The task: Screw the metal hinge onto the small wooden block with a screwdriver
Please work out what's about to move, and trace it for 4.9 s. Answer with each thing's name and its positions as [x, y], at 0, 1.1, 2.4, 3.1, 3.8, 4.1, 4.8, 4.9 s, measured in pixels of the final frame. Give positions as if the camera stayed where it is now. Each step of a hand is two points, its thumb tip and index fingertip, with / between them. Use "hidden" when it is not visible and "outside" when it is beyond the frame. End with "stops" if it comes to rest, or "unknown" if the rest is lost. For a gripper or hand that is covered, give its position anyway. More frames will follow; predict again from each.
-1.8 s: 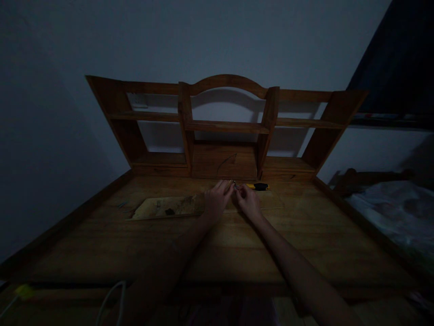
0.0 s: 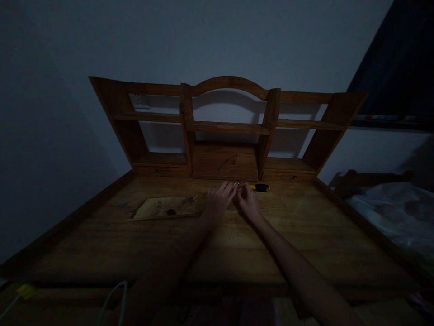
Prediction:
small wooden block: [231, 204] [231, 204] [231, 203] [228, 193] [229, 194] stops
left hand: [235, 189]/[234, 189] [234, 189]/[233, 188] [234, 188]/[233, 186] [227, 180]/[226, 184] [228, 181]/[226, 183] [229, 182]/[227, 182] [232, 183]/[229, 184] [233, 183]/[230, 184]
right hand: [239, 190]/[238, 189] [240, 191]/[237, 191] [238, 191]/[238, 190] [249, 184]/[245, 185] [250, 183]/[248, 185] [246, 184]/[245, 185] [241, 186]/[241, 187] [240, 187]/[239, 187]

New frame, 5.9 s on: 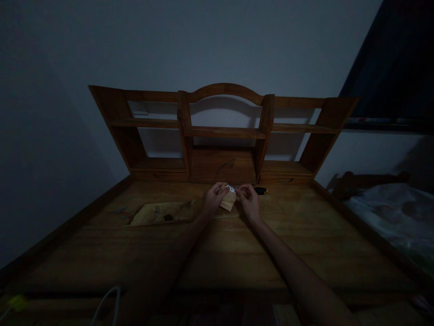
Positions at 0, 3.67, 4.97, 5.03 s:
small wooden block: [229, 200] hidden [100, 224] [100, 224]
right hand: [238, 190]/[240, 189] [190, 174]/[186, 174] [266, 194]/[265, 190] [266, 195]/[264, 189]

